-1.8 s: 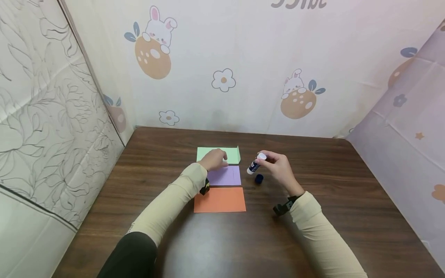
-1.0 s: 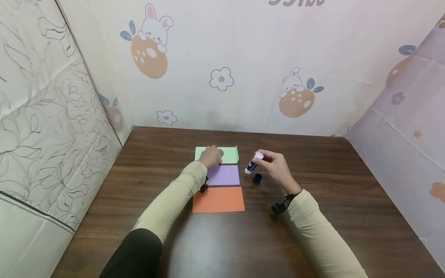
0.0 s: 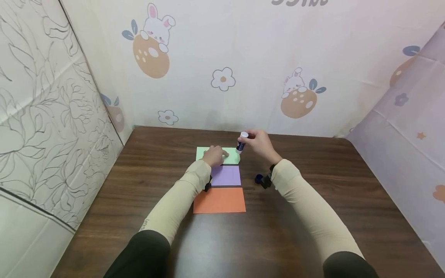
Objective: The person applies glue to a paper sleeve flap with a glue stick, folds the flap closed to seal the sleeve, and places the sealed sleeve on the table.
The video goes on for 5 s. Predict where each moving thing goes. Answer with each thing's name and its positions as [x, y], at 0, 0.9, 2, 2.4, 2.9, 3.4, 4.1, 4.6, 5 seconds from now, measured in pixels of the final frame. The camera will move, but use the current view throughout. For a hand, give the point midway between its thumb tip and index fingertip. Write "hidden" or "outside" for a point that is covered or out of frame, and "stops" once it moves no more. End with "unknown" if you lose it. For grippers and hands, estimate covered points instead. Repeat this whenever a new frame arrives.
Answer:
glue stick: [241, 143] [235, 143] [235, 153] [235, 147] [234, 144] [234, 151] [237, 153] [242, 148] [247, 145]
right hand: [246, 137] [239, 140] [238, 151] [239, 146] [238, 141] [238, 149] [242, 150] [247, 142] [254, 138]

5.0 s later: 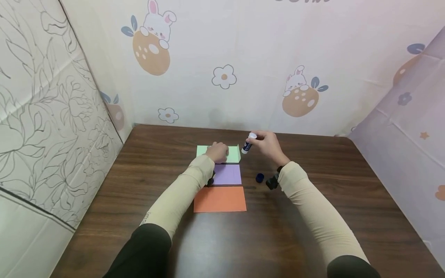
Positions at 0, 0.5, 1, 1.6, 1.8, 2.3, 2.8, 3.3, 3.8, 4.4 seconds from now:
left hand: [232, 156] [240, 148] [247, 149] [245, 151] [244, 153] [242, 157] [242, 155] [241, 159] stops

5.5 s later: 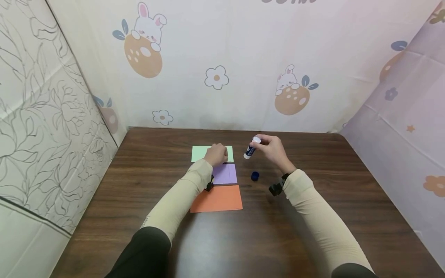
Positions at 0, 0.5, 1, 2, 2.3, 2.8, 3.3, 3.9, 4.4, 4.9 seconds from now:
glue stick: [252, 148] [253, 149] [252, 151] [246, 163] [244, 167] [244, 168] [245, 168] [243, 168] stops
left hand: [232, 158] [233, 157] [239, 156] [246, 170] [247, 174] [248, 177] [249, 177] [247, 176] [244, 174] [243, 171]
right hand: [259, 141] [262, 141] [261, 144] [254, 157] [252, 161] [252, 163] [253, 163] [254, 164] [256, 166] [256, 171]

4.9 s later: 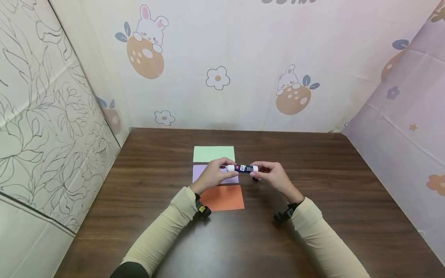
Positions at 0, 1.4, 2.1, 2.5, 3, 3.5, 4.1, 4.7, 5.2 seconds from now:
right hand: [257, 171] [256, 176] stops

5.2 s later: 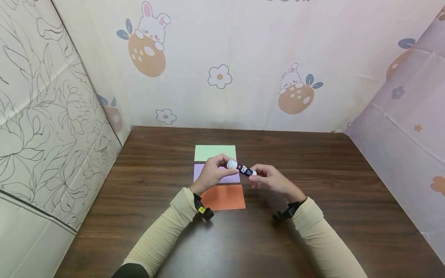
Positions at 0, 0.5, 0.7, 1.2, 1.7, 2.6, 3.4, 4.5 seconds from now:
right hand: [256, 179] [253, 179] [255, 177] [256, 182] [255, 182] [257, 175] [256, 172] [253, 170]

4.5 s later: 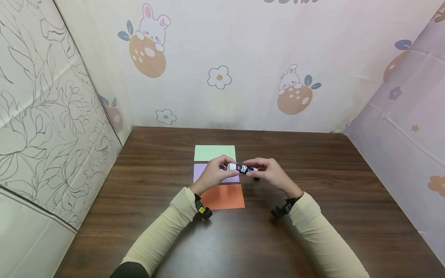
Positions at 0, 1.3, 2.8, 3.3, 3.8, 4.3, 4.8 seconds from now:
glue stick: [242, 168] [248, 167] [265, 166] [267, 167] [267, 168] [264, 166] [263, 166]
left hand: [244, 169] [249, 168] [260, 173] [267, 175] stops
right hand: [252, 169] [256, 170] [273, 170] [276, 171] [277, 172] [274, 170] [273, 170]

